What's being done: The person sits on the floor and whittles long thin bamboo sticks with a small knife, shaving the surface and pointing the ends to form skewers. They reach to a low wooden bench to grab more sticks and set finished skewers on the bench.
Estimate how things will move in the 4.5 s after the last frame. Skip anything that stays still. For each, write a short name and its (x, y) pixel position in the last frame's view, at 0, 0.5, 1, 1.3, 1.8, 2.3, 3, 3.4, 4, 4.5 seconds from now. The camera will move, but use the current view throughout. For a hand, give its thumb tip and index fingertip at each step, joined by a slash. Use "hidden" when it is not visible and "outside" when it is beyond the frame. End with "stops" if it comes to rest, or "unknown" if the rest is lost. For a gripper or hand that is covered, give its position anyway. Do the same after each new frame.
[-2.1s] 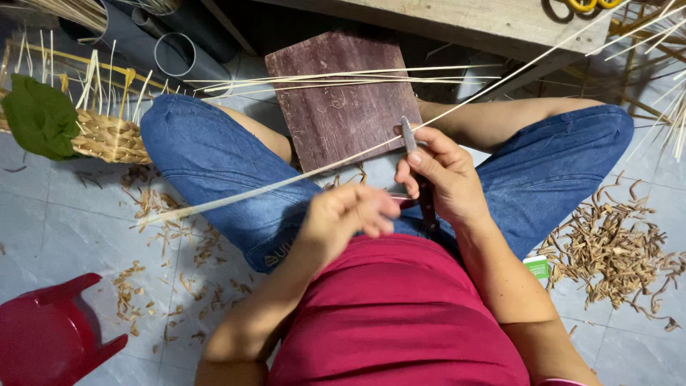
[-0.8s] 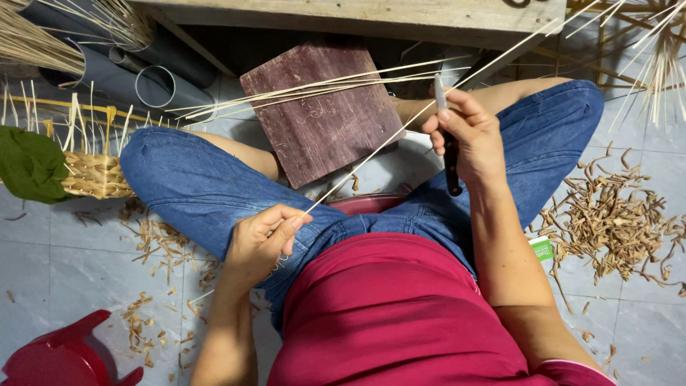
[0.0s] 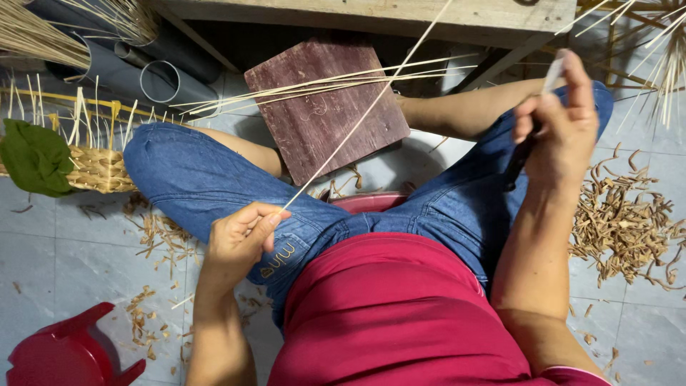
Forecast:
small knife with dark handle: (535, 121) (424, 155) (577, 128) (560, 148) (400, 183) (440, 159) (513, 142) (408, 175) (492, 144) (419, 175)
long thin bamboo stick: (334, 153) (362, 158) (346, 168) (349, 159) (365, 164) (363, 173) (330, 169) (354, 168) (336, 192) (331, 185)
left hand: (276, 217)/(286, 216) (285, 220)/(294, 218) (279, 221)/(287, 218) (281, 219)/(291, 215) (310, 215)/(316, 203) (308, 212)/(312, 211) (283, 209)/(290, 205) (307, 204)/(307, 199) (299, 213)/(300, 210) (309, 204)/(314, 203)
right hand: (542, 90)/(561, 55) (406, 143)/(398, 108) (599, 94)/(626, 67) (589, 111)/(590, 97) (385, 169)/(370, 153) (434, 138)/(424, 123) (522, 115)/(522, 87) (395, 159)/(382, 141) (495, 119)/(489, 100) (410, 163)/(396, 132)

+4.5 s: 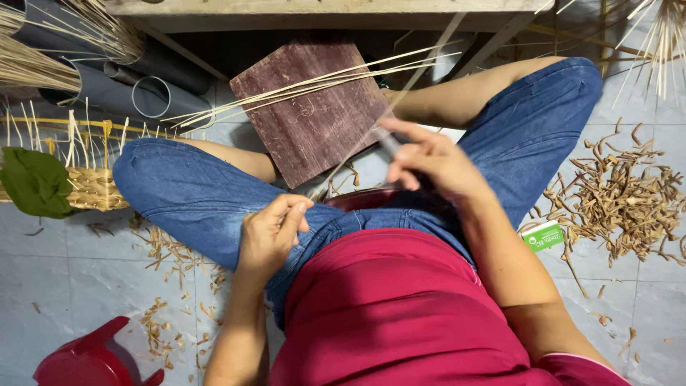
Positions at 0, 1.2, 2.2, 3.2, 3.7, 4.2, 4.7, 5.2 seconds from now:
small knife with dark handle: (412, 167) (480, 138) (490, 118) (487, 123) (408, 166) (433, 153) (446, 147) (470, 136)
long thin bamboo stick: (325, 184) (316, 193) (308, 208) (303, 203) (317, 201) (327, 198) (327, 200) (326, 204)
left hand: (303, 205)/(309, 204) (287, 219)/(296, 219) (294, 221)/(301, 222) (294, 212)/(301, 211) (305, 211)/(307, 211) (302, 217)/(303, 215) (300, 220)/(299, 218) (293, 225)/(295, 224)
right hand: (402, 157)/(385, 126) (483, 112)/(476, 84) (495, 92)/(490, 66) (488, 94)/(495, 62) (396, 150)/(383, 131) (424, 132)/(413, 115) (439, 126)/(427, 110) (465, 114)/(457, 96)

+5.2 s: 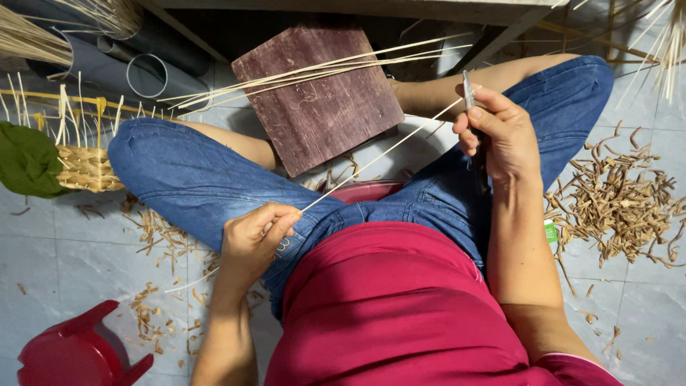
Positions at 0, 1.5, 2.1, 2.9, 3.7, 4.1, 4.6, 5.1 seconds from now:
small knife with dark handle: (475, 132) (489, 137) (488, 120) (414, 148) (409, 150) (479, 118) (398, 163) (391, 170)
long thin bamboo stick: (327, 194) (424, 185) (459, 143) (389, 128) (348, 161) (346, 173) (348, 163) (361, 145)
left hand: (293, 215)/(295, 214) (417, 191)/(407, 178) (234, 75)/(225, 43) (212, 160)/(209, 147) (329, 179)/(337, 171) (312, 198)/(320, 189) (336, 177)/(344, 165) (322, 183)/(329, 180)
right hand: (472, 109)/(464, 90) (493, 112)/(479, 111) (491, 97)/(477, 101) (400, 129)/(384, 119) (400, 132)/(384, 119) (483, 87)/(473, 68) (388, 147)/(371, 125) (380, 154)/(365, 141)

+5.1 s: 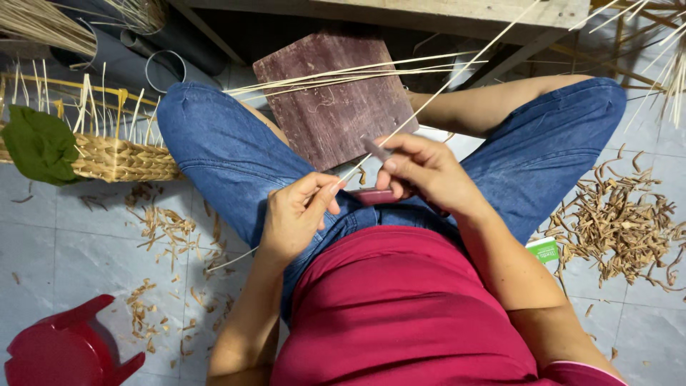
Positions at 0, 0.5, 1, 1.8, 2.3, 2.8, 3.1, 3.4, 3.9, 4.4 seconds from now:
small knife with dark handle: (403, 177) (573, 120) (433, 161) (538, 126) (415, 168) (414, 166) (485, 133) (537, 130) (453, 172) (404, 166)
long thin bamboo stick: (375, 151) (347, 177) (378, 159) (387, 164) (361, 155) (383, 150) (367, 161) (176, 151) (54, 126) (270, 157)
left hand: (334, 186)/(341, 184) (299, 206)/(306, 202) (342, 186)/(348, 176) (297, 207)/(304, 201) (307, 196)/(312, 190) (319, 204)/(327, 200) (280, 213)/(288, 206) (159, 199)/(169, 192) (48, 128)/(45, 127) (313, 149)/(311, 145)
right hand: (393, 161)/(379, 147) (586, 83)/(591, 64) (426, 143)/(413, 125) (552, 97)/(551, 77) (405, 145)/(394, 131) (405, 147)/(390, 136) (494, 106)/(486, 89) (558, 99)/(558, 81) (446, 154)/(429, 144) (399, 152)/(386, 126)

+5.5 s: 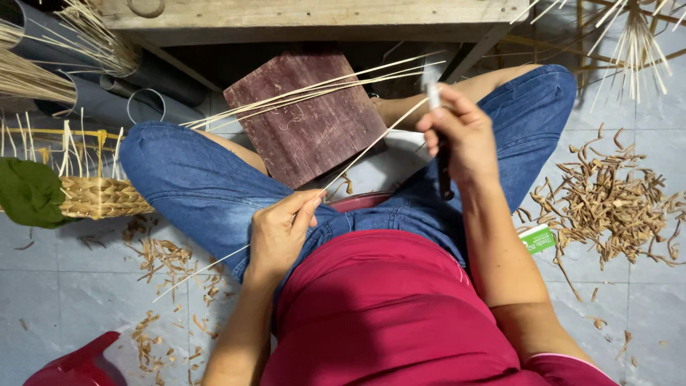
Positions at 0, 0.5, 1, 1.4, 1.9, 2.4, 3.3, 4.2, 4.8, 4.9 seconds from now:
small knife with dark handle: (439, 131) (381, 177) (406, 159) (460, 134) (438, 132) (407, 125) (385, 179) (397, 163) (414, 141) (415, 143)
long thin bamboo stick: (317, 195) (310, 206) (314, 209) (261, 189) (313, 104) (327, 107) hidden hidden hidden hidden
long thin bamboo stick: hidden hidden hidden hidden hidden hidden hidden outside (301, 104) (305, 122)
left hand: (316, 197)/(320, 187) (326, 191)/(329, 179) (319, 205)/(330, 202) (269, 183)/(279, 175) (320, 106)/(323, 102) (311, 107)/(309, 101) (327, 29)/(321, 16) outside (374, 61)/(377, 34) (354, 82)/(356, 71)
right hand: (437, 107)/(434, 86) (370, 165)/(357, 143) (399, 140)/(389, 124) (453, 110)/(445, 90) (432, 104)/(426, 87) (396, 101)/(392, 92) (370, 162)/(362, 165) (382, 149)/(376, 146) (414, 122)/(407, 104) (415, 126)/(413, 92)

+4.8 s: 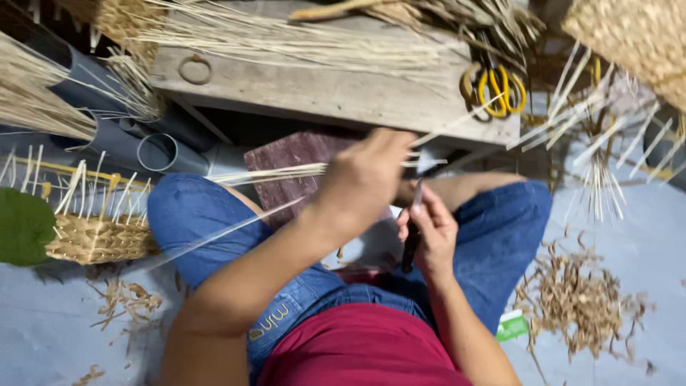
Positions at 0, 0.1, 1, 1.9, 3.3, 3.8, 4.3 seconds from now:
small knife with dark handle: (414, 224) (417, 229) (413, 248) (436, 260) (463, 232) (402, 255) (462, 230)
long thin bamboo stick: (327, 188) (328, 205) (356, 246) (338, 241) (340, 259) (341, 257) (330, 267)
left hand: (397, 164)/(404, 144) (378, 178)/(380, 168) (354, 250)/(361, 235) (335, 246)/(338, 236) (319, 275)/(326, 267) (326, 269)/(330, 258) (309, 279)/(317, 269)
right hand: (415, 208)/(410, 190) (419, 215)/(419, 184) (410, 228)/(406, 201) (433, 238)/(432, 203) (464, 209)/(463, 190) (398, 239)/(389, 214) (458, 208)/(454, 193)

